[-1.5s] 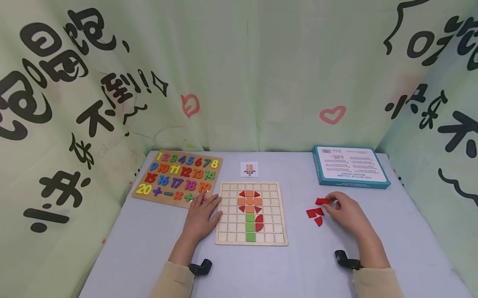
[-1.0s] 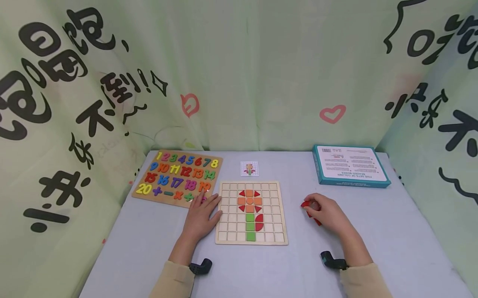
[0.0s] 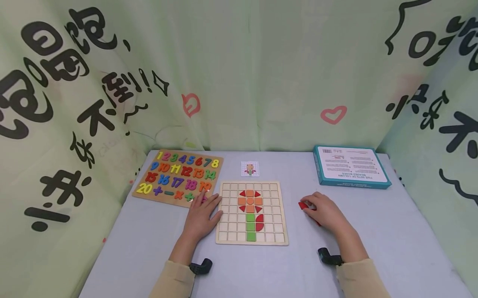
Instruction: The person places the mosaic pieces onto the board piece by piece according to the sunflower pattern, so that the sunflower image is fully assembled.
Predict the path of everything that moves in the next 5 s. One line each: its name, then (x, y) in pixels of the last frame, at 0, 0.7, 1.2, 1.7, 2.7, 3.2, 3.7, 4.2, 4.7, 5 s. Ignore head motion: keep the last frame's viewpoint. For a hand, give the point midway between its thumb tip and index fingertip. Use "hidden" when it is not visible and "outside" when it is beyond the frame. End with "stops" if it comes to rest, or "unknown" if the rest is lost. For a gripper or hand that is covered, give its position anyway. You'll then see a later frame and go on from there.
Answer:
red quarter-circle mosaic piece: (302, 204) (296, 203) (282, 209) (270, 215) (267, 218) stops
right hand: (307, 205) (301, 204) (285, 210) (274, 216) (273, 218) (298, 203) (323, 200) stops

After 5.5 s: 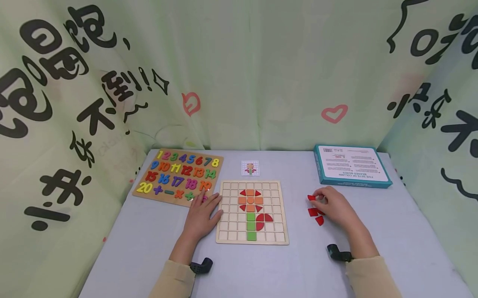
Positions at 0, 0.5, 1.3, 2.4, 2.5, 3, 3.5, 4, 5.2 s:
red quarter-circle mosaic piece: (311, 198) (291, 201) (257, 213) (243, 225) stops
right hand: (317, 199) (296, 202) (263, 215) (249, 226) (249, 226) (249, 225) (250, 224) (250, 224) (321, 201)

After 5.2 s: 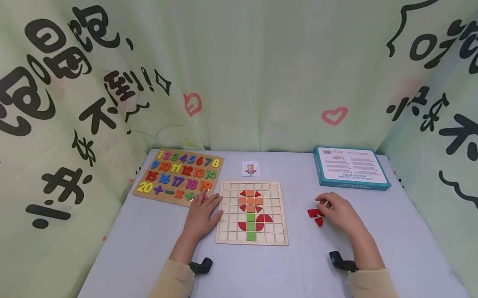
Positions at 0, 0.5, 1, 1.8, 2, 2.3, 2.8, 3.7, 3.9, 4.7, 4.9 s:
red quarter-circle mosaic piece: (320, 213) (320, 213) (320, 209) (322, 204) (322, 204) (323, 204) (311, 203) (269, 207) (262, 208) (246, 214) (245, 215)
right hand: (320, 202) (326, 210) (325, 211) (325, 205) (325, 206) (326, 206) (316, 204) (274, 208) (267, 208) (252, 215) (251, 216)

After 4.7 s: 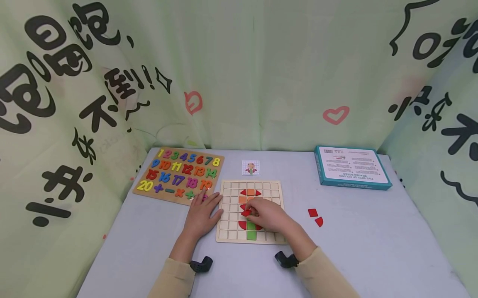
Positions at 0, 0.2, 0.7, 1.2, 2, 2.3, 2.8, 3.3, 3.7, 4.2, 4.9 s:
red quarter-circle mosaic piece: (320, 221) (320, 221) (320, 221) (320, 221) (320, 221) (320, 221) (320, 221) (318, 222) (324, 214) (324, 213) (322, 210)
right hand: (253, 214) (251, 215) (249, 217) (251, 216) (255, 212) (275, 206) (313, 205) (324, 218) (325, 214) (326, 213) (328, 211)

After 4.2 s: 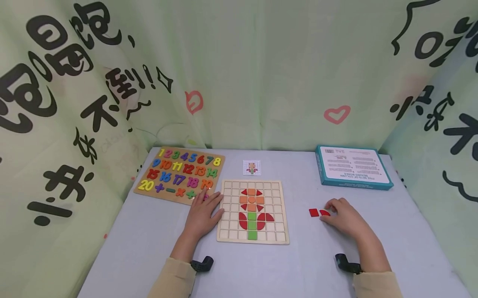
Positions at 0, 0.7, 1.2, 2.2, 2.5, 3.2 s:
red quarter-circle mosaic piece: (325, 213) (323, 210) (306, 205) (243, 211) (236, 215) (235, 216)
right hand: (327, 213) (329, 211) (311, 206) (251, 212) (245, 214) (242, 215)

